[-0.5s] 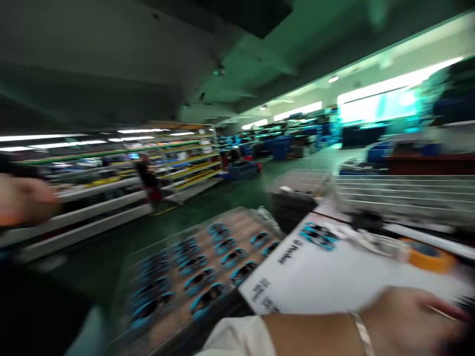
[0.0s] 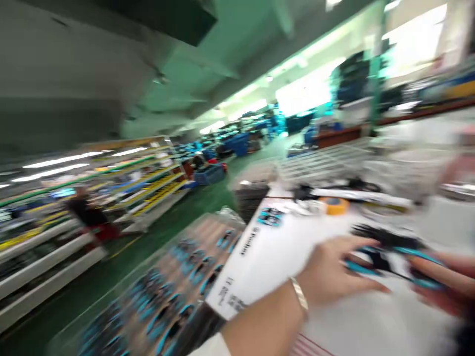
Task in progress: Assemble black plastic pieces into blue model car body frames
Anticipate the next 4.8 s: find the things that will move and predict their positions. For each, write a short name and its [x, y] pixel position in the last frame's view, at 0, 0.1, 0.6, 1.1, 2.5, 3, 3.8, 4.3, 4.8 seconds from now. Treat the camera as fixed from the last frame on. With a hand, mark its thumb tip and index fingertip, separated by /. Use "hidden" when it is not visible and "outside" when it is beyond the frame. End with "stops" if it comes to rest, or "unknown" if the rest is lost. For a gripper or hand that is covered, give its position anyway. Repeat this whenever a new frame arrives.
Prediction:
blue and black model car body frame: [384, 263] [385, 263] [370, 243] [385, 250] [380, 247] stops
small curved black plastic piece: hidden hidden hidden hidden [427, 265] [438, 280] [436, 284] [425, 278] [425, 278]

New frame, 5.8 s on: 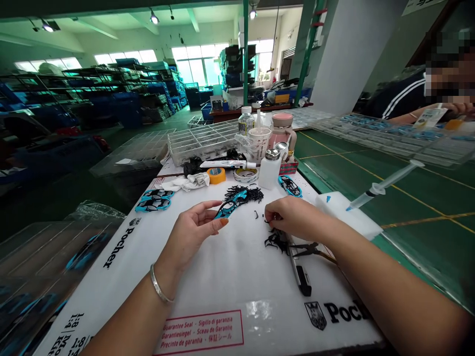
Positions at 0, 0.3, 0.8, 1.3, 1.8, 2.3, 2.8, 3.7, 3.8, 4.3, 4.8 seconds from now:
blue and black model car body frame: [232, 204] [230, 204] [229, 200] [237, 209] [233, 211] stops
small black plastic piece: [266, 221] [260, 209] [256, 212] [245, 217] [240, 215] [240, 215] hidden hidden hidden hidden hidden
left hand: [229, 219]/[223, 203] [227, 216]/[221, 202] [225, 214]/[218, 198] [242, 226]/[224, 197] [246, 230]/[227, 198] [246, 231]/[226, 197] [243, 234]/[235, 208] [244, 229]/[231, 205] [245, 230]/[232, 206] [244, 231]/[231, 206] [245, 230]/[235, 207]
right hand: [276, 221]/[272, 225] [266, 213]/[259, 207] [254, 210]/[253, 210] [246, 217]/[250, 214] [239, 216]/[245, 216] [238, 212]/[246, 216] [240, 219]/[247, 220] [238, 215]/[246, 226] [239, 215]/[248, 225] stops

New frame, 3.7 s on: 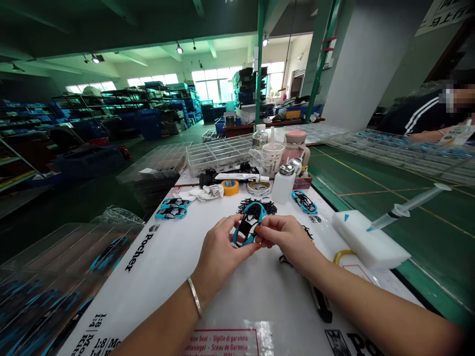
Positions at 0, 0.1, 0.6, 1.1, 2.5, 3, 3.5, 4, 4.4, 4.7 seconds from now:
blue and black model car body frame: [249, 224] [249, 225] [250, 226] [250, 225] [256, 233] [253, 232] [254, 231] [246, 221] [250, 222] [251, 222]
left hand: [261, 243]/[248, 218] [261, 244]/[249, 219] [261, 245]/[247, 218] [263, 243]/[252, 220] [256, 247]/[253, 223] [254, 243]/[251, 220] [254, 247]/[249, 218] [251, 238]/[234, 204] [255, 241]/[235, 203] [256, 241]/[234, 203]
right hand: [255, 228]/[262, 240] [256, 228]/[265, 239] [255, 228]/[267, 238] [254, 226]/[265, 236] [265, 231]/[258, 238] [263, 232]/[256, 234] [262, 236]/[254, 233] [259, 223]/[267, 215] [253, 231]/[262, 242] [255, 231]/[262, 241]

